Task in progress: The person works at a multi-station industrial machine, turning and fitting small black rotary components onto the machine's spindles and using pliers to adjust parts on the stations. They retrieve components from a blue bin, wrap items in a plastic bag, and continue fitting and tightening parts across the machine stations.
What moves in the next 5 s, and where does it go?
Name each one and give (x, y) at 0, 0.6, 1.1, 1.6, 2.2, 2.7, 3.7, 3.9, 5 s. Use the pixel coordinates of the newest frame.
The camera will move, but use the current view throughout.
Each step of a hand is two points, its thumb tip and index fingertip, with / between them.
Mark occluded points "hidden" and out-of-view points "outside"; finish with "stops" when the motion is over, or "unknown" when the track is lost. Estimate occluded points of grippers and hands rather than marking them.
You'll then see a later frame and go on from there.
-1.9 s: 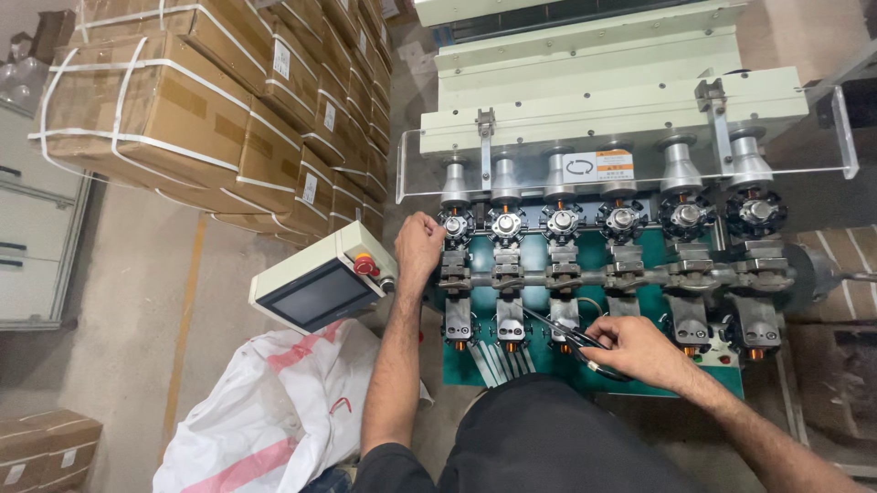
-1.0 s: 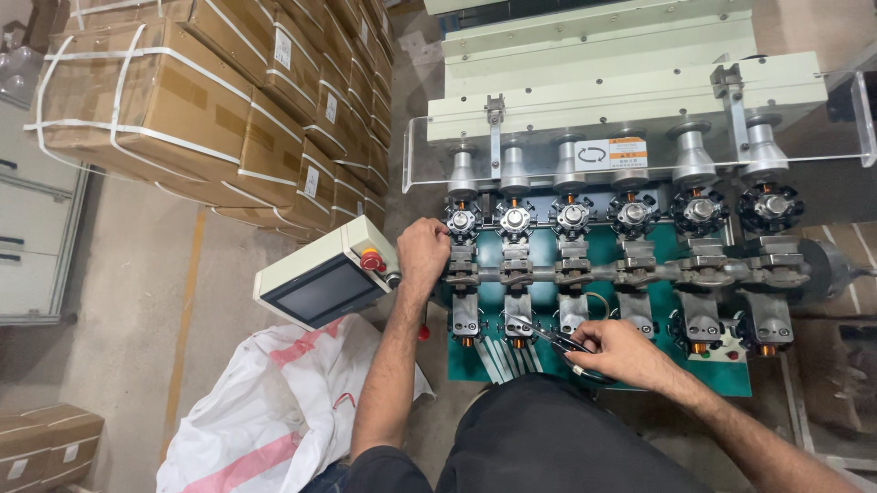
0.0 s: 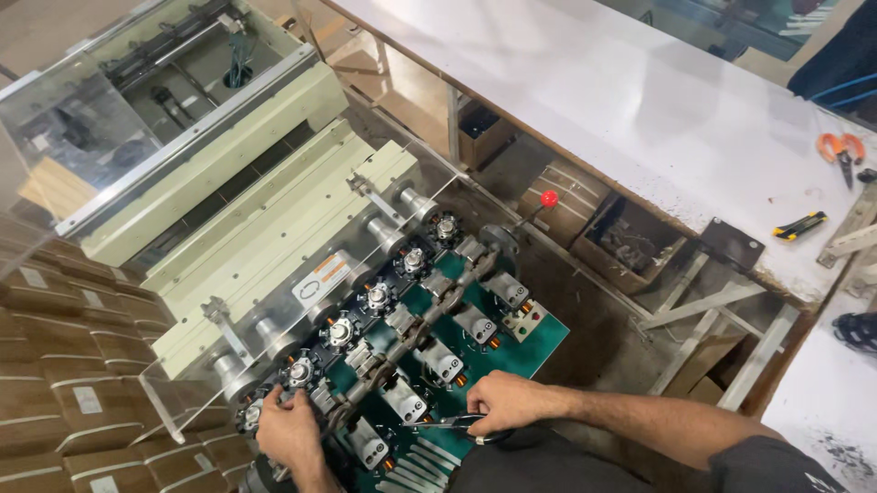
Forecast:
black-handled scissors: (459, 422) (514, 390) (511, 357) (494, 354) (485, 359) stops
black stator with copper coil: (337, 491) (337, 491) (337, 491) (337, 491) outside outside outside outside outside
left hand: (302, 389)/(279, 386) (303, 377)/(301, 373) (308, 392)/(304, 371) (342, 474)/(332, 465) (309, 441)/(329, 425) (298, 439)/(321, 425) (391, 474)/(385, 468) (400, 468)/(399, 458) outside
right hand: (479, 430)/(485, 414) (529, 394)/(533, 389) (493, 363)/(507, 346) (490, 374)/(495, 371) (344, 430)/(335, 450) (331, 425)/(329, 463) (422, 456)/(423, 454) (424, 454)/(416, 452) (450, 449)/(457, 455)

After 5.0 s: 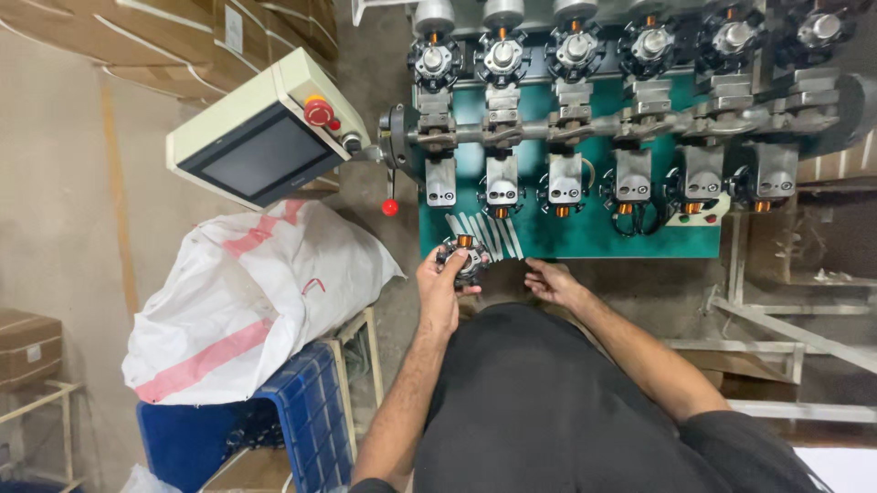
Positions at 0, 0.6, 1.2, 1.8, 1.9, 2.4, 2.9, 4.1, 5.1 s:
black stator with copper coil: (460, 260) (462, 278) (492, 288) (519, 228) stops
black stator with copper coil: (502, 201) (502, 201) (502, 201) (502, 201) (501, 203) (507, 245) (527, 258) (439, 282) (507, 272)
white tape strip: (515, 238) (486, 264) (510, 267) hidden hidden hidden hidden hidden hidden
white tape strip: (506, 238) (506, 238) hidden hidden hidden hidden hidden (506, 237) (520, 259)
left hand: (462, 251)/(465, 248) (477, 280)/(464, 257) (505, 291)/(497, 253) (479, 190)/(498, 189) (461, 174)/(487, 167) (513, 253)/(507, 227) (522, 242)/(521, 229) (446, 270)/(446, 268) (510, 279)/(506, 245)
right hand: (520, 250)/(522, 260) (502, 269)/(517, 275) (530, 294)/(527, 262) (530, 205)/(519, 211) (533, 192)/(507, 199) (510, 203)/(504, 218) (532, 226)/(525, 217) (503, 244)/(501, 252) (538, 274)/(534, 252)

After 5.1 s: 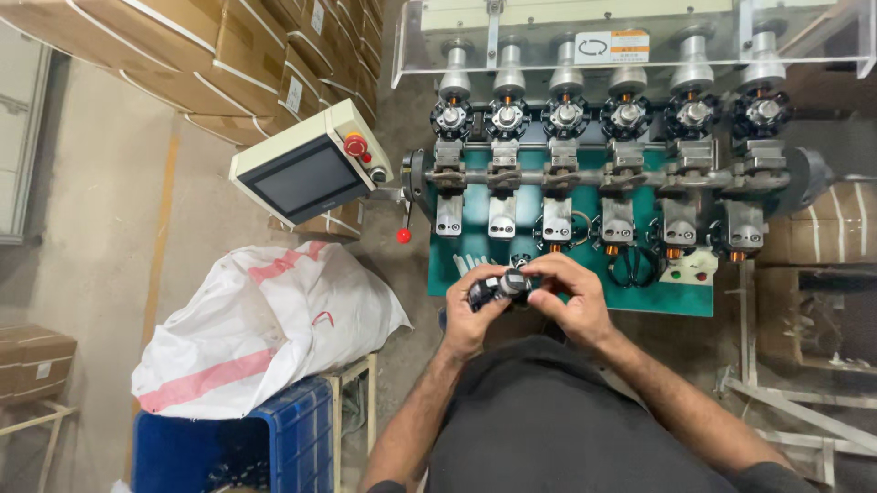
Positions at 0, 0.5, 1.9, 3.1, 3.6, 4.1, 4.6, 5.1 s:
black stator with copper coil: (502, 288) (512, 318) hidden (527, 268) stops
black stator with copper coil: (555, 238) (555, 238) (560, 278) (523, 266) (446, 310) (471, 303) (471, 326) (449, 315)
white tape strip: (499, 281) (499, 281) hidden hidden (501, 286) (494, 281) (500, 294) (515, 304)
left hand: (505, 300)/(503, 270) (524, 316)/(520, 305) (541, 284)/(545, 261) (529, 263)/(522, 248) (458, 311)/(459, 307) (488, 314)/(479, 288) (471, 335)/(478, 303) (481, 312)/(487, 276)
right hand: (530, 297)/(527, 277) (517, 315)/(521, 312) (562, 272)/(553, 280) (538, 301)/(540, 293) (496, 288)/(498, 297) (512, 295)/(517, 303) (500, 296)/(504, 310) (511, 307)/(513, 322)

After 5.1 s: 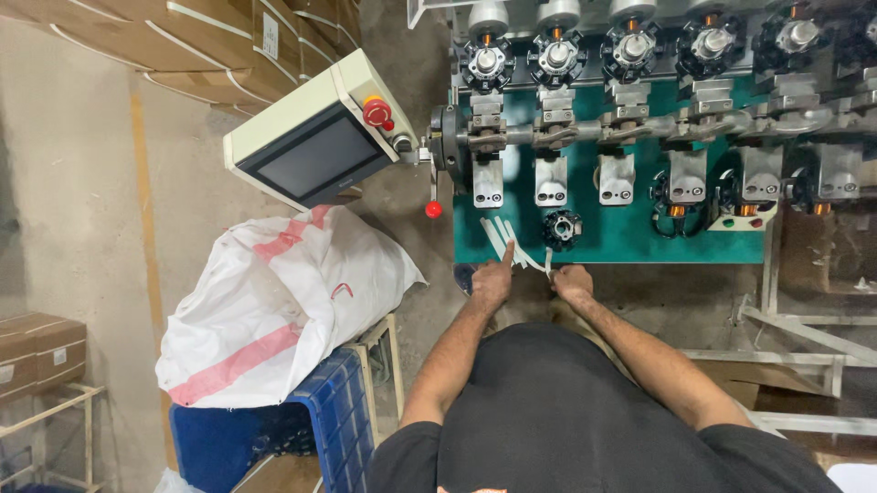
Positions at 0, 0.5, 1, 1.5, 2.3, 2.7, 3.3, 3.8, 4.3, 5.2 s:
black stator with copper coil: hidden hidden hidden hidden (606, 278) outside hidden hidden hidden hidden
black stator with copper coil: (562, 229) (562, 229) (562, 229) (562, 229) (614, 270) outside hidden hidden hidden hidden
black stator with copper coil: (480, 281) (537, 274) (562, 276) (564, 312) (608, 260) outside hidden hidden hidden hidden
black stator with copper coil: (678, 199) (678, 199) (678, 199) (678, 199) (678, 199) (678, 199) (679, 192) (692, 207) (594, 227) (586, 247)
white tape strip: (547, 260) (535, 246) (570, 260) hidden hidden hidden hidden hidden hidden hidden
left hand: (508, 271)/(512, 232) (539, 282)/(534, 254) (553, 272)/(570, 255) (561, 309)/(575, 277) (607, 264)/(594, 240) (603, 186)/(603, 178) (634, 143)/(653, 138) (653, 142)/(662, 155) (590, 221)/(580, 214) (551, 252)/(570, 214)
right hand: (542, 264)/(545, 279) (557, 247)/(564, 258) (587, 254)/(597, 253) (574, 318)/(579, 302) (615, 243)/(602, 244) outside (823, 367)/(815, 362) (704, 151)/(647, 183) (626, 233)/(620, 231) (608, 246)/(599, 243)

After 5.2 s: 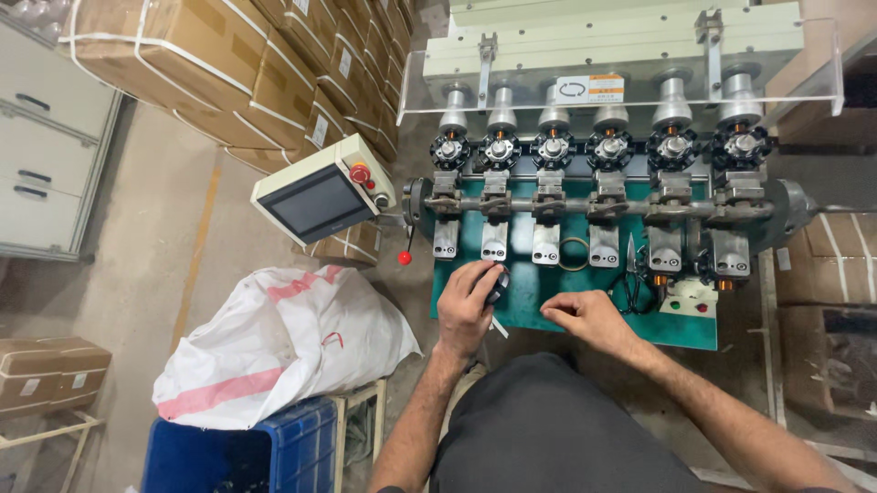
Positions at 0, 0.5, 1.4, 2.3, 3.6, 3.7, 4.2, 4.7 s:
black stator with copper coil: (492, 283) (481, 284) (497, 291) (467, 330) (518, 305) (521, 296) stops
black stator with copper coil: (662, 271) (662, 271) (662, 271) (662, 271) (662, 271) (662, 271) (672, 277) (596, 302)
white tape strip: (499, 327) (499, 327) hidden (482, 315) hidden hidden hidden hidden
left hand: (488, 300)/(498, 266) (488, 288)/(484, 259) (501, 282)/(500, 276) (473, 337)/(461, 310) (513, 290)/(510, 286) (527, 277)/(519, 270) (659, 236)/(662, 235) (589, 312)/(592, 290)
right hand: (547, 307)/(542, 305) (532, 290)/(527, 287) (511, 316)/(510, 307) (492, 320)/(504, 330) (515, 293)/(522, 290) (525, 295)/(524, 292) (699, 250)/(672, 262) (599, 281)/(596, 299)

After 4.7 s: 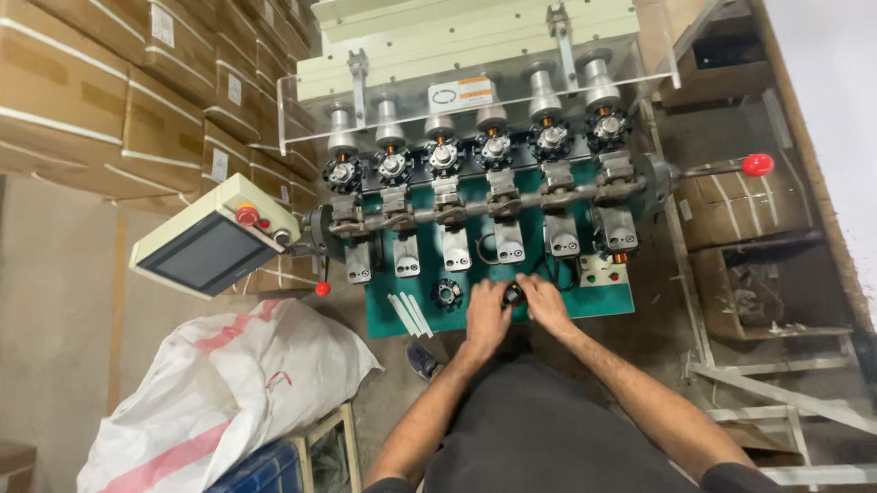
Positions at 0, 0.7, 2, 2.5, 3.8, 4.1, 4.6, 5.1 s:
black stator with copper coil: (514, 293) (426, 303) (372, 333) (410, 327) (457, 298) (457, 298) (457, 298) hidden
black stator with copper coil: (617, 249) (617, 249) (617, 249) (617, 249) (627, 259) (604, 280) (515, 297) (424, 302)
left hand: (512, 303)/(511, 281) (406, 287)/(438, 284) (390, 333)/(375, 313) (423, 340)/(407, 294) (601, 210)/(620, 214) (630, 251)/(614, 228) (520, 281)/(522, 280) (412, 280)/(435, 281)
right hand: (515, 272)/(517, 288) (443, 290)/(435, 279) (421, 330)/(436, 336) (444, 331)/(433, 309) (668, 214)/(633, 244) (617, 252)/(605, 270) (554, 304)/(552, 299) (471, 294)/(464, 285)

